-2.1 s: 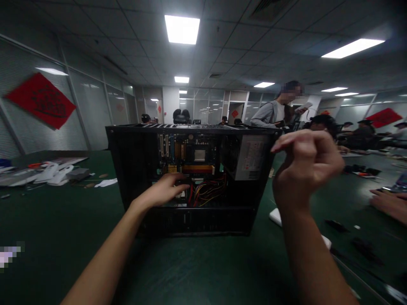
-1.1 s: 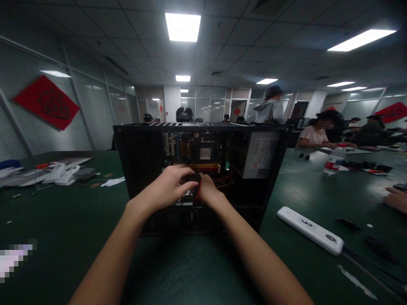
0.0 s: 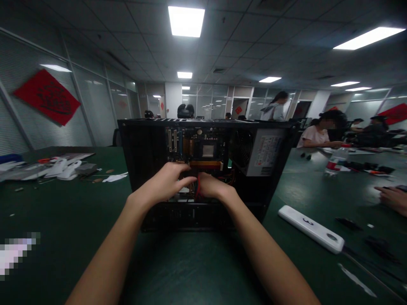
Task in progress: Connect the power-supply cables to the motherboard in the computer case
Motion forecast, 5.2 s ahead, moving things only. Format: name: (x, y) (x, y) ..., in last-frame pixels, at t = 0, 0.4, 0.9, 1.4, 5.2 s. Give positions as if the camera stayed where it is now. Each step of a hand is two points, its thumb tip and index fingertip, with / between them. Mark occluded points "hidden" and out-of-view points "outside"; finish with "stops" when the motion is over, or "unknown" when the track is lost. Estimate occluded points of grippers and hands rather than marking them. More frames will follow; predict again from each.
multicolored power cable bundle with black connector: (198, 182) (196, 170) (209, 165) (208, 166) (205, 181)
left hand: (196, 180)/(195, 176) (193, 160)/(193, 160) (207, 173)/(208, 160) (206, 174)/(205, 160) (203, 190)/(201, 170)
right hand: (191, 189)/(186, 186) (195, 162)/(186, 158) (209, 160)/(207, 155) (207, 162)/(203, 153) unknown

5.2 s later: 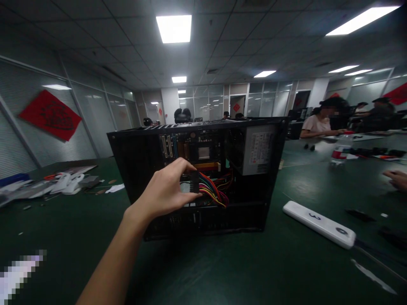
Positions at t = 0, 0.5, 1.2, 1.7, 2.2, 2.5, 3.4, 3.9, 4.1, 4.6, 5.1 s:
multicolored power cable bundle with black connector: (201, 184) (202, 183) (202, 183) (201, 180) (200, 171) (201, 176) (205, 180) (204, 180) (204, 180) (204, 182) (204, 183)
left hand: (199, 194)/(196, 174) (199, 194)/(196, 174) (199, 194)/(197, 174) (197, 188)/(195, 164) (194, 173)/(192, 166) (193, 175)/(196, 168) (198, 181)/(199, 182) (198, 180)/(197, 182) (198, 180)/(197, 182) (200, 180)/(198, 183) (202, 182)/(200, 188)

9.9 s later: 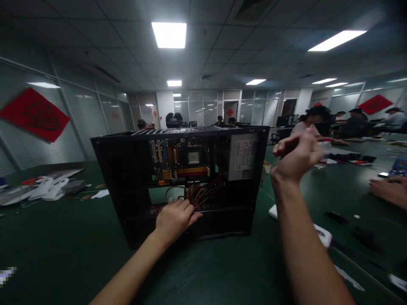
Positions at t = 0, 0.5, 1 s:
black computer case: (186, 186) (188, 184) (168, 181)
left hand: (198, 213)/(188, 214) (192, 213)/(191, 208) (167, 206)/(167, 189)

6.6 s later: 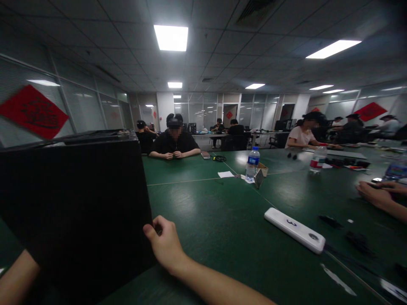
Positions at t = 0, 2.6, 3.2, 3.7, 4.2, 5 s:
black computer case: (83, 216) (185, 193) (184, 193) (180, 194) stops
multicolored power cable bundle with black connector: hidden (189, 196) (191, 197) (181, 187) (179, 188) (183, 179)

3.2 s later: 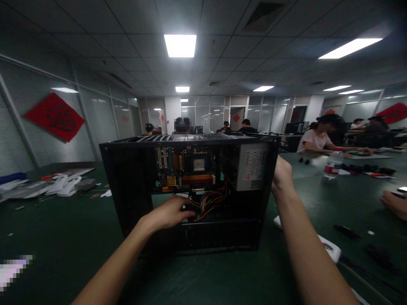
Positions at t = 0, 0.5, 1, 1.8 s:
multicolored power cable bundle with black connector: (200, 198) (191, 188) (190, 189) (193, 181)
left hand: (194, 213)/(197, 208) (192, 178)/(193, 174) (187, 197)/(190, 177) (190, 188)/(190, 170)
right hand: (270, 152)/(266, 159) (201, 169)/(199, 174) (188, 185)/(190, 192) (194, 176)/(192, 176)

